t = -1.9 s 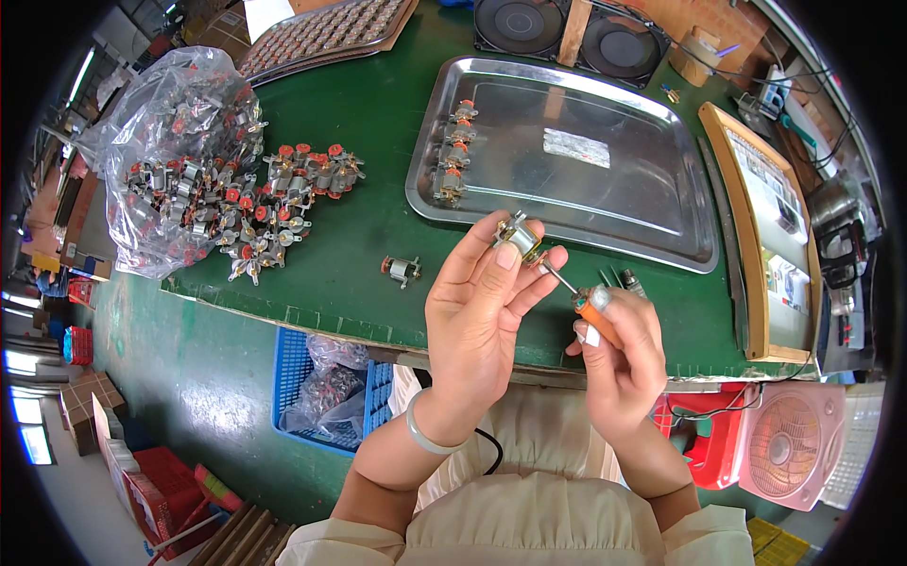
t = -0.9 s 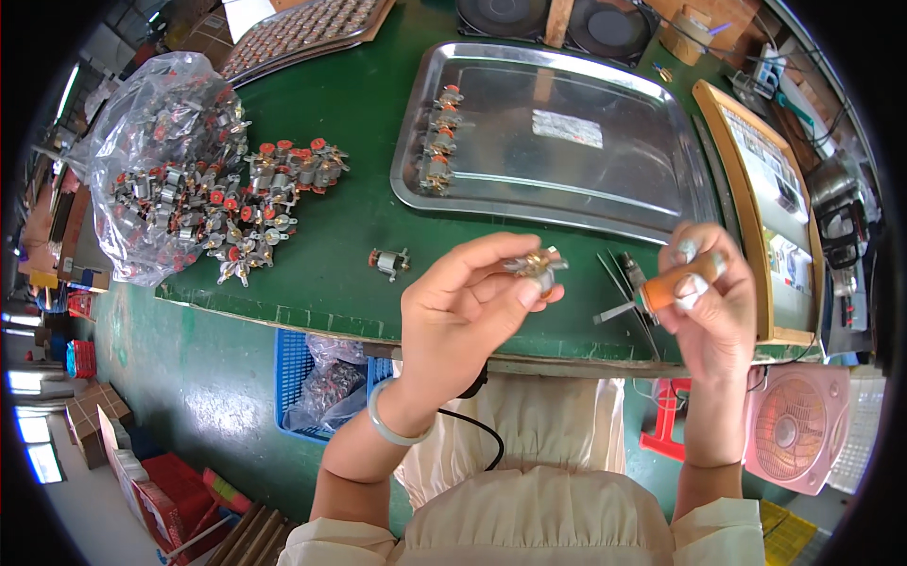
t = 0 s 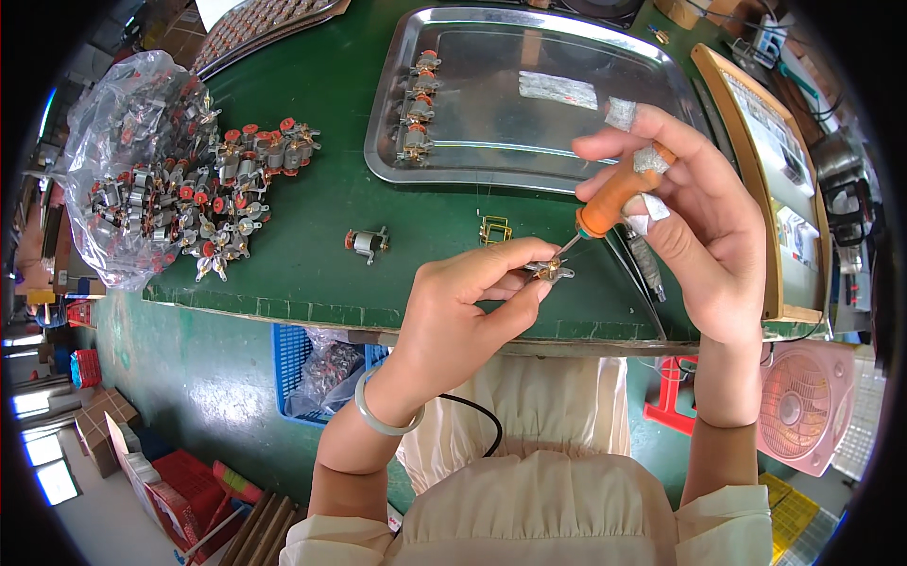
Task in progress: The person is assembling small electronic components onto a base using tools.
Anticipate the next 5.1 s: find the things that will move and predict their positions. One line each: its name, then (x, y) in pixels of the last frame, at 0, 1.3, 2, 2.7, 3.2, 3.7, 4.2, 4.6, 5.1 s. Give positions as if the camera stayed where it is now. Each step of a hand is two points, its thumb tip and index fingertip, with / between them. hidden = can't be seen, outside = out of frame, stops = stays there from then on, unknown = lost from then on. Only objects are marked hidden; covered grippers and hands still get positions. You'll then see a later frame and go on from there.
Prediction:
orange-handled screwdriver: (619, 194) (676, 218) (665, 257) (626, 292) (625, 290) (643, 276) (629, 276) (665, 313) (645, 329)
small metal component with orange cap: (548, 270) (539, 255) (553, 263) (559, 230) (553, 222) (556, 222) (518, 206) (537, 226) (540, 230)
metal tweezers: (638, 284) (638, 284) hidden hidden hidden hidden (613, 251) (613, 256) (579, 268)
left hand: (536, 288)/(547, 250) (531, 273)/(539, 227) (518, 238)/(551, 213) (538, 234)/(531, 217) (528, 227)/(519, 212) (517, 229)/(516, 204) (486, 220)/(494, 203) (518, 239)/(516, 220) (537, 269)/(518, 230)
right hand: (648, 209)/(628, 111) (667, 199)/(660, 193) (611, 239)/(594, 220) (563, 274)/(560, 237) (559, 266)/(571, 234) (582, 265)/(583, 223) (627, 273)/(642, 250) (618, 279)/(632, 250) (602, 305)/(599, 268)

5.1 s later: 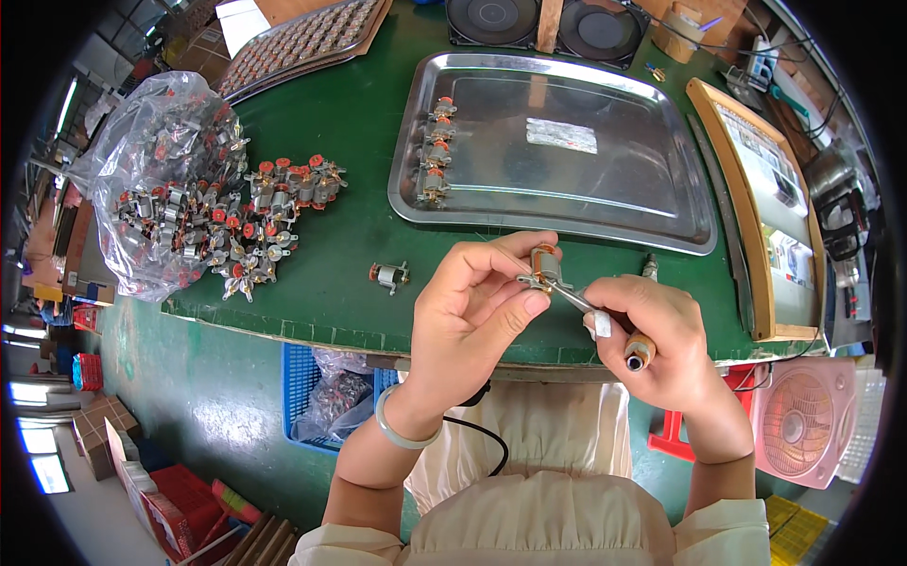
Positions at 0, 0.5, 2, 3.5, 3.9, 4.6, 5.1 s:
orange-handled screwdriver: (638, 352) (626, 378) hidden (504, 285) (533, 303) (592, 231) (580, 231)
small metal component with orange cap: (544, 267) (537, 273) (447, 86) (432, 93) stops
small metal component with orange cap: (388, 276) (388, 276) (396, 281) (460, 253) (406, 244) (495, 269) (493, 256)
metal tweezers: (578, 300) (575, 311) (554, 300) stops
rectangular brass frame: hidden hidden (502, 272) (502, 272) (502, 272) (510, 254) (502, 255)
left hand: (542, 301)/(526, 267) (534, 299)/(521, 282) (391, 301)/(396, 261) (452, 262)/(447, 230) (406, 257)/(392, 227) (479, 271)/(477, 252) (480, 251)/(477, 235)
right hand: (600, 333)/(595, 300) (594, 333)/(592, 312) (477, 89)/(472, 84) (492, 270)/(487, 240) (522, 289)/(511, 238) (539, 251)/(530, 194) (525, 248)/(523, 204)

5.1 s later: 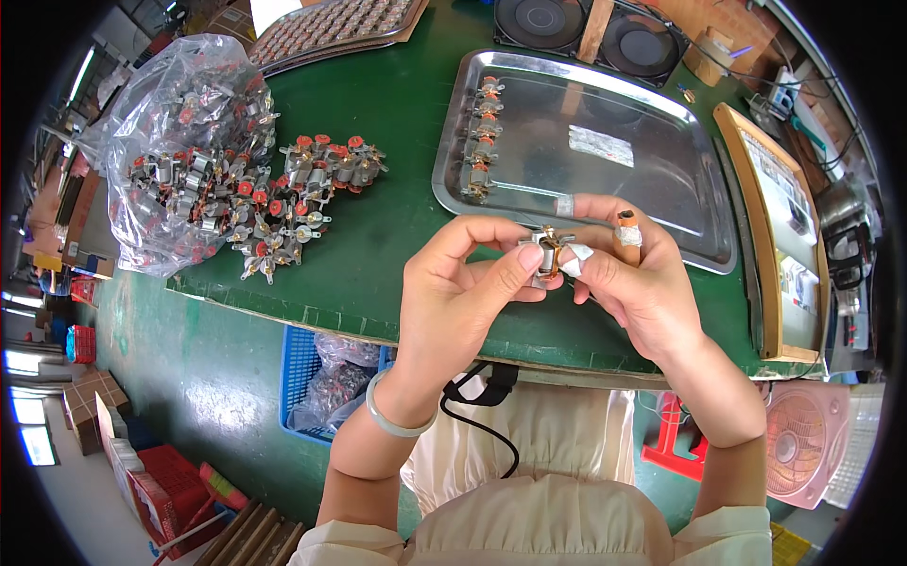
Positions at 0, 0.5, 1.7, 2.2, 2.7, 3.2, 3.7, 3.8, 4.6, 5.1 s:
orange-handled screwdriver: (626, 241) (627, 251) (630, 250) (632, 252) (669, 303) (611, 303) (613, 299) (602, 295) (602, 321) (688, 276)
small metal component with orange cap: (544, 256) (553, 259) (558, 252) (554, 253) (532, 249) (529, 226) (527, 226) (524, 230) (532, 255) (561, 301)
rectangular brass frame: (556, 256) (556, 252) (560, 245) (554, 249) (530, 245) (532, 226) (532, 224) (527, 228) (536, 250) (560, 302)
left hand: (535, 250)/(529, 235) (542, 253)/(538, 243) (543, 245)/(541, 235) (546, 264)/(538, 240) (524, 257)/(517, 204) (509, 235)/(509, 195) (509, 241)/(504, 194) (509, 245)/(502, 196) (517, 274)/(501, 215) (558, 317)/(566, 273)
right hand: (577, 251)/(571, 209) (573, 268)/(582, 204) (577, 263)/(593, 182) (580, 265)/(598, 183) (659, 307)/(652, 265) (597, 314)/(618, 279) (614, 311)/(618, 267) (622, 297)/(594, 283) (627, 290)/(597, 323) (678, 292)/(688, 223)

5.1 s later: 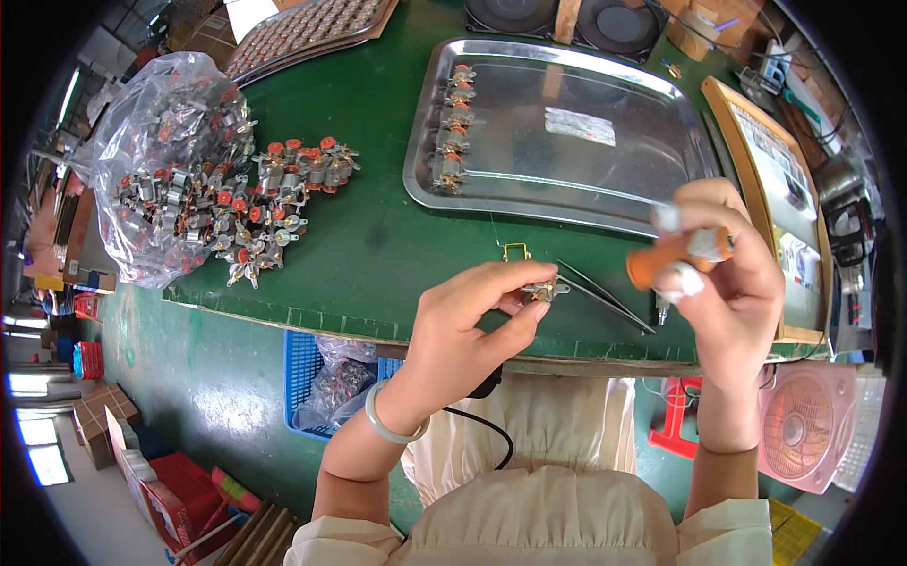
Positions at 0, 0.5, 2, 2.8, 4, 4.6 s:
orange-handled screwdriver: (673, 258) (623, 218) (603, 214) (649, 267) (617, 294) (617, 300)
small metal component with orange cap: (543, 289) (549, 289) (545, 286) (551, 275) (558, 265) (552, 253)
rectangular brass frame: (540, 290) (547, 290) (543, 288) (547, 277) (555, 264) (548, 250)
left hand: (541, 306)/(546, 259) (540, 308)/(548, 268) (539, 304)/(545, 267) (516, 255)/(544, 234) (531, 269)/(528, 253) (526, 262)/(520, 246)
right hand: (662, 276)/(671, 200) (624, 232)/(636, 146) (619, 205)/(609, 166) (597, 270)/(579, 249) (572, 290)/(566, 272) (563, 289)/(584, 271)

